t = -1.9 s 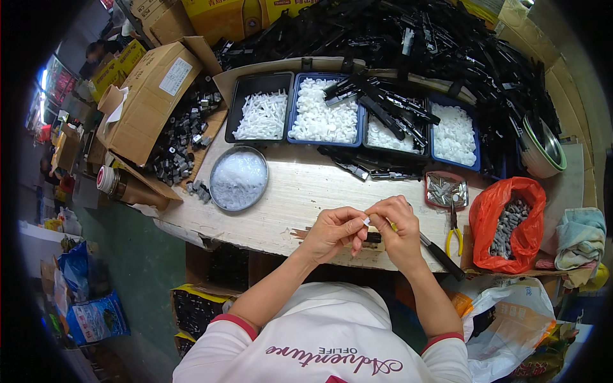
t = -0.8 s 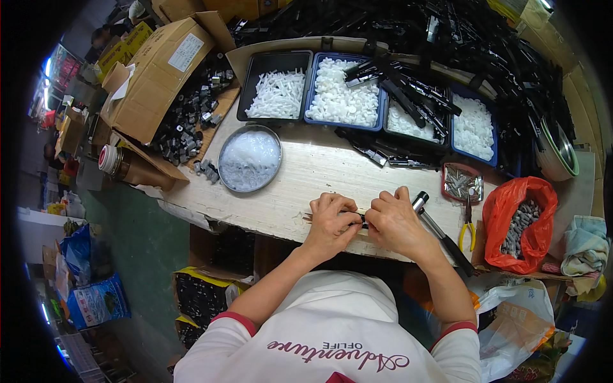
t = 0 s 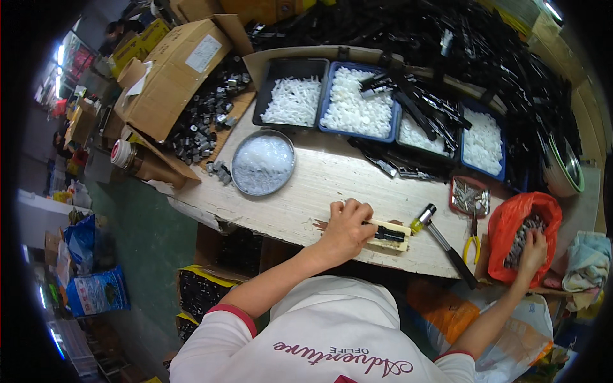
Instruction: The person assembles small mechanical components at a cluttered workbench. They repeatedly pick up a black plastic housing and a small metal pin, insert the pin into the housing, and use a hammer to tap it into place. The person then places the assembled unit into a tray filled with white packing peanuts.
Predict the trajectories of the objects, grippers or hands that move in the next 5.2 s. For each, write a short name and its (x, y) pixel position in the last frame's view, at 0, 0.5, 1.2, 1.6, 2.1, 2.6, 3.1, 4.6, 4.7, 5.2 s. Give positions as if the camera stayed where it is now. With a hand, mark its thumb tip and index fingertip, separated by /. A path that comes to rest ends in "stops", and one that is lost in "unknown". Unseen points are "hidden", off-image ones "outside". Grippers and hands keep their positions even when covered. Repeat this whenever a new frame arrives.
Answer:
thin white plastic lever: hidden hidden (289, 95) (277, 142) (304, 166) (335, 195) (361, 217) hidden hidden hidden
small gray plastic piece: hidden hidden hidden hidden (514, 222) (377, 216) (367, 222) (389, 232) stops
left hand: (369, 237)/(373, 229) (311, 120)/(311, 109) (285, 96)/(289, 93) (279, 143)/(277, 139) (285, 170)/(286, 167) (327, 196)/(331, 191) (353, 211)/(357, 210) (368, 237)/(372, 234) stops
right hand: (525, 231)/(529, 228) (519, 235)/(522, 234) (530, 234)/(527, 234) (529, 235)/(532, 229) (509, 223)/(512, 218) (385, 223)/(388, 215) (377, 231)/(377, 225) (400, 241)/(399, 233) stops

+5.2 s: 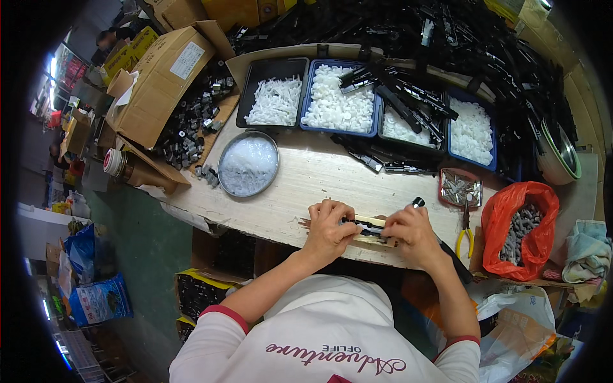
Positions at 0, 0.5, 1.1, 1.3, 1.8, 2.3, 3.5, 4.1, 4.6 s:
hammer with yellow tip and black grip: (443, 246) (443, 246) (443, 246) (443, 246) (443, 246) (443, 246) (424, 258) (404, 242) (386, 238)
black plastic housing cover: (359, 154) (356, 177) (370, 208) (375, 211) (349, 222) (360, 227) stops
left hand: (354, 233)/(359, 231) (355, 228)/(359, 218) (367, 240)/(366, 215) (347, 237)/(345, 214) (315, 221)/(310, 203) (336, 232)/(355, 220) (334, 230)/(362, 220) (336, 228)/(344, 196) (313, 231)/(313, 193)
right hand: (394, 235)/(385, 227) (377, 186)/(376, 177) (367, 216)/(376, 194) (374, 225)/(377, 198) (359, 235)/(346, 212) (401, 225)/(406, 202) (395, 245)/(405, 245) (373, 216)/(380, 214) (354, 216)/(362, 215)

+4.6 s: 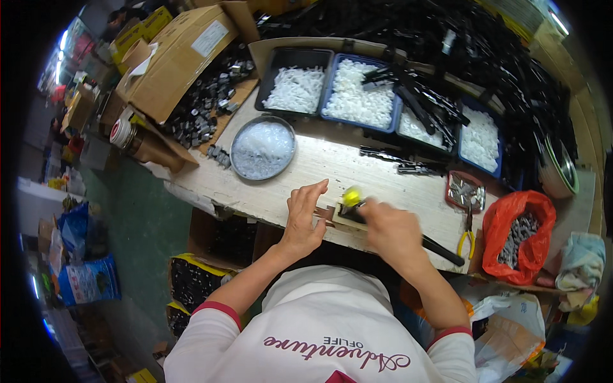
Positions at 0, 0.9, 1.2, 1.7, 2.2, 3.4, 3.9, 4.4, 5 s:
hammer with yellow tip and black grip: (400, 228) (439, 234) stops
yellow-handled pliers: (467, 233) (470, 232) (421, 231) (385, 236) (352, 240) (474, 220) stops
black plastic housing: (357, 215) (366, 207) (347, 231) (343, 222) (300, 250) hidden hidden hidden hidden
black plastic housing cover: (357, 214) (351, 208) (341, 231) (342, 223) (304, 251) hidden hidden hidden hidden
black plastic housing: hidden hidden hidden hidden hidden (442, 129) (415, 115) (380, 219) (369, 218)
small gray block: hidden hidden hidden hidden hidden hidden (265, 207) (326, 210) (347, 214)
left hand: (322, 220)/(327, 182) (350, 188)/(358, 177) (354, 208)/(361, 201) (360, 221)/(356, 207) (319, 227)/(328, 235) (225, 180)/(223, 171) (263, 200)/(262, 193) (319, 202)/(320, 201) (348, 209)/(345, 204)
right hand: (366, 207)/(373, 207) (462, 236)/(467, 236) (411, 237)/(419, 236) (374, 243)/(385, 238) (355, 253)/(369, 246) (431, 156)/(433, 151) (408, 123)/(412, 108) (354, 234)/(355, 207) (374, 219)/(374, 208)

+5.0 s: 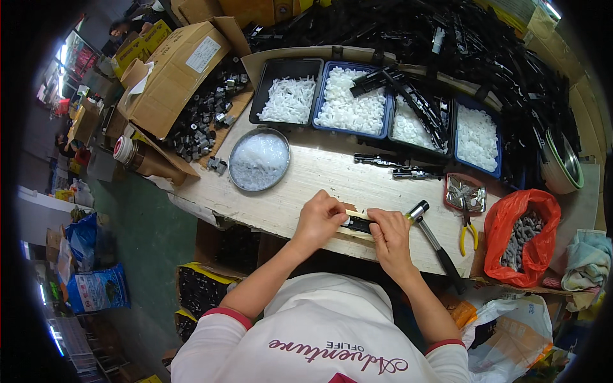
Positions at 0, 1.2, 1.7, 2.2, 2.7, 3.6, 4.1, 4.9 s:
small white plastic gear: hidden hidden (348, 101) (365, 167) (369, 208) (361, 212) (354, 224) (352, 226)
left hand: (346, 217)/(343, 212) (359, 117)/(352, 107) (350, 109)/(352, 99) (361, 169)/(365, 166) (369, 213)/(372, 209) (357, 217)/(361, 205) (348, 220)/(352, 207) (406, 151)/(405, 147)
right hand: (372, 226)/(372, 215) (457, 197)/(459, 194) (467, 196)/(466, 191) (430, 195)/(430, 193) (378, 208)/(381, 204) (365, 216)/(368, 211) (364, 223)/(364, 220) (461, 199)/(464, 194)

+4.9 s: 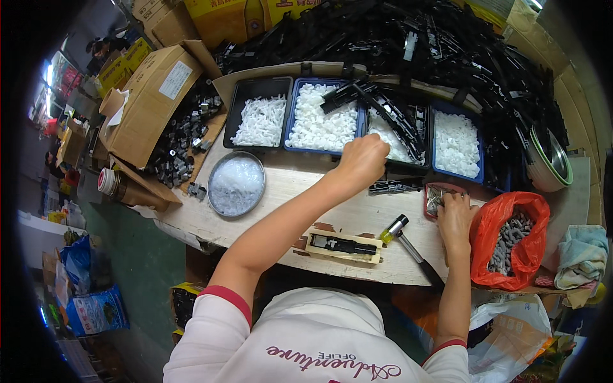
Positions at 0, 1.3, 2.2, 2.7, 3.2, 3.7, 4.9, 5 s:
left hand: (381, 164)/(380, 160) (345, 239)/(353, 233) (336, 254)/(337, 234) (338, 250)/(340, 239) (331, 253)/(338, 239) stops
right hand: (443, 206)/(446, 201) (356, 230)/(359, 230) (352, 248)/(351, 245) (370, 244)/(365, 238) (352, 253)/(343, 247) (376, 242)/(369, 233) (358, 258)/(347, 249) (357, 257)/(345, 248)

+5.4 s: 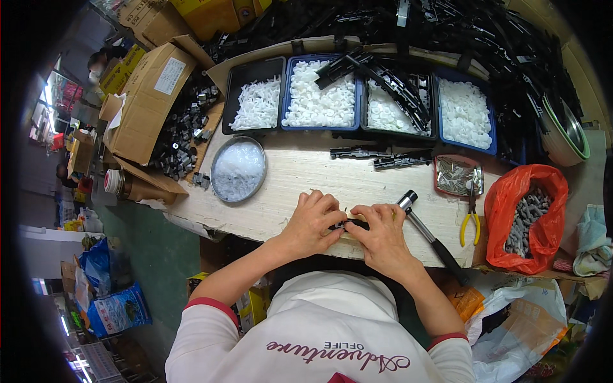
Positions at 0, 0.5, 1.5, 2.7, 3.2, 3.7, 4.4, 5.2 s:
small white plastic gear: hidden hidden (457, 129) (368, 223) (359, 214) (357, 221) (359, 223) (361, 225)
left hand: (338, 233)/(343, 220) (382, 203)/(385, 193) (463, 128)/(459, 127) (356, 225)/(363, 221) (346, 220)/(349, 216) (341, 226)/(341, 220) (351, 231)/(350, 222) (279, 111)/(275, 103)
right hand: (364, 238)/(351, 227) (438, 195)/(437, 187) (455, 182)/(453, 177) (377, 217)/(376, 214) (361, 219)/(359, 215) (361, 228)/(361, 224) (413, 205)/(412, 202) (525, 213)/(528, 202)

